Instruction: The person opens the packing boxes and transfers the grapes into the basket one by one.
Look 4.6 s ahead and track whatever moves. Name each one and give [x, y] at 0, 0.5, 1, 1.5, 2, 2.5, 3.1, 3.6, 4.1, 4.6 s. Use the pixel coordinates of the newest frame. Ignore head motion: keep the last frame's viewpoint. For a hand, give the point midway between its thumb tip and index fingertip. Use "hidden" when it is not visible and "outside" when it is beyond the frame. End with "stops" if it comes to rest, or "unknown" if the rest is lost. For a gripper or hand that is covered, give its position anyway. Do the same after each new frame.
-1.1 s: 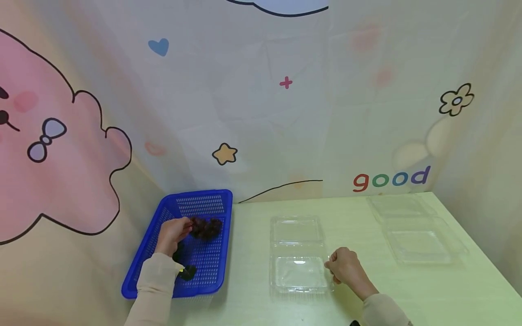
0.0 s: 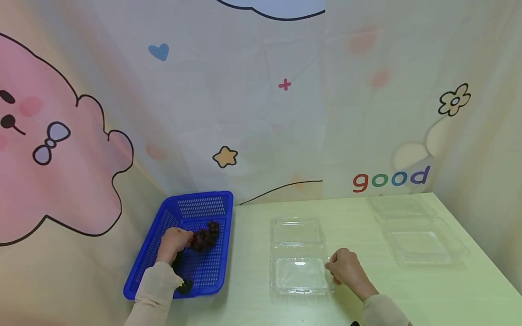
left hand: [198, 234] [199, 242] [200, 249] [197, 255] [200, 256] [204, 256] [213, 253] [223, 249] [237, 251] [249, 258]
right hand: [328, 262] [328, 262] [327, 262] [328, 262] [329, 262] [328, 261] [327, 262] [327, 261] [329, 258] [332, 252]

